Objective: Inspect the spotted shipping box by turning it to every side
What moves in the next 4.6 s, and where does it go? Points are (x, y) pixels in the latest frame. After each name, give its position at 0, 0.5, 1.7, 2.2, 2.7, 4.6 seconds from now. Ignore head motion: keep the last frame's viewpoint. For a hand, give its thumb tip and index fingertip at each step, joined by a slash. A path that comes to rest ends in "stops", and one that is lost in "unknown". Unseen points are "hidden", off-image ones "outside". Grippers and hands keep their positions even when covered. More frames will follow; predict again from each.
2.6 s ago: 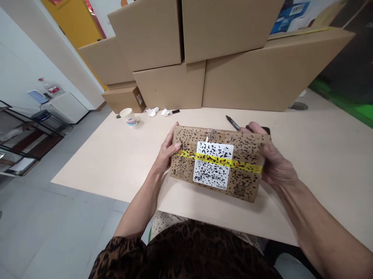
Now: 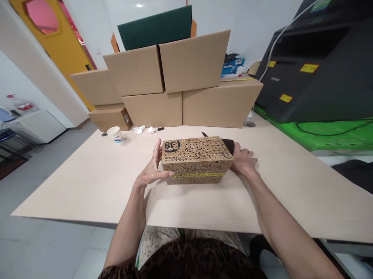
spotted cardboard shipping box with yellow tape: (196, 160) (192, 159) (171, 176) (171, 176) (171, 176) (188, 158)
black smartphone with red edge: (228, 146) (226, 146) (221, 161) (194, 168) (178, 165) (235, 160)
left hand: (173, 174)/(160, 138) (172, 172)/(157, 138) (189, 177)/(189, 168) (195, 184)/(196, 170) (187, 175)/(184, 164) (184, 181)/(160, 153)
right hand: (219, 154)/(235, 144) (217, 153)/(238, 143) (225, 166)/(231, 147) (202, 168)/(203, 150) (187, 161)/(185, 146) (241, 160)/(244, 160)

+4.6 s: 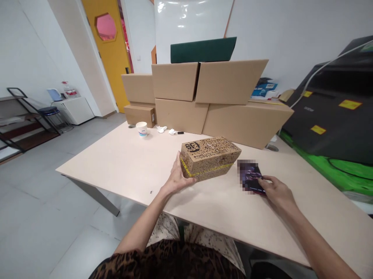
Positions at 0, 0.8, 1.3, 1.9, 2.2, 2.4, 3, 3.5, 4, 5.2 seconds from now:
spotted cardboard shipping box with yellow tape: (209, 158) (220, 151) (210, 143) (219, 146) (222, 146) (224, 143) (211, 140) (217, 142) (214, 140) (216, 155)
left hand: (198, 180)/(179, 151) (210, 165)/(192, 136) (198, 157)/(189, 139) (180, 146)/(193, 145) (186, 153)/(186, 140) (191, 158)/(185, 138) (195, 153)/(192, 143) (186, 148)/(188, 147) (171, 149)/(178, 137) (189, 152)/(182, 138)
right hand: (258, 178)/(261, 180) (245, 150)/(233, 149) (233, 149)/(220, 145) (240, 147)/(222, 144) (254, 147)/(229, 143) (256, 146)/(233, 140) (231, 153)/(223, 144) (247, 148)/(227, 147) (244, 161)/(230, 149) (235, 156)/(230, 144)

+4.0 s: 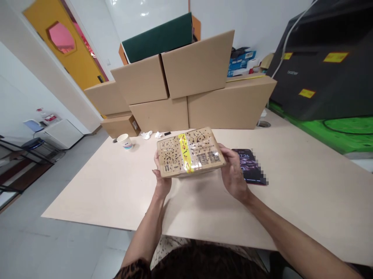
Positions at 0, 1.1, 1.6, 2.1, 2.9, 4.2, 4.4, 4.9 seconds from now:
spotted cardboard shipping box with yellow tape: (190, 153) (197, 170) (204, 165) (212, 160) (215, 168) (199, 159) (197, 159) (201, 156)
left hand: (150, 168)/(161, 146) (171, 166)/(164, 147) (177, 186)/(169, 146) unknown
right hand: (232, 163)/(216, 149) (222, 156)/(216, 141) (248, 149)/(218, 136) (253, 163)/(234, 135) (232, 144)/(208, 144) (206, 185)/(221, 141) (217, 182)/(222, 141) (223, 155)/(221, 142)

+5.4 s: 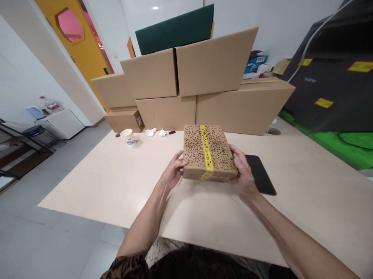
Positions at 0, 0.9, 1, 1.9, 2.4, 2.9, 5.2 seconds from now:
spotted cardboard shipping box with yellow tape: (207, 153) (208, 152) (208, 154) (199, 144) (203, 149) (205, 149) (207, 156)
left hand: (187, 162)/(187, 152) (195, 169)/(195, 144) (194, 167)/(193, 144) (166, 148)/(175, 140) (181, 153)/(179, 142) (175, 153)/(180, 144) (257, 187)/(238, 171)
right hand: (233, 156)/(228, 146) (227, 152)/(217, 152) (227, 152)/(218, 152) (245, 155)/(229, 147) (230, 160)/(227, 145) (236, 159)/(228, 147) (253, 168)/(260, 162)

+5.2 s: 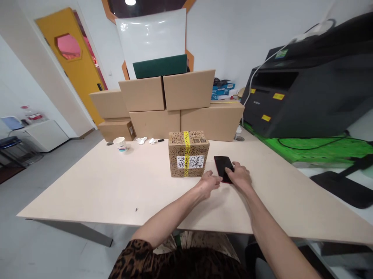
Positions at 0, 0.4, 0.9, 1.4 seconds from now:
black smartphone with red edge: (225, 169) (223, 169) (224, 166) (219, 175)
left hand: (227, 179)/(215, 171) (230, 174)/(227, 173) (230, 178)/(225, 168) (216, 188)/(213, 170)
right hand: (227, 167)/(232, 163) (228, 166)/(231, 166) (231, 162)/(225, 158) (226, 181)/(224, 168)

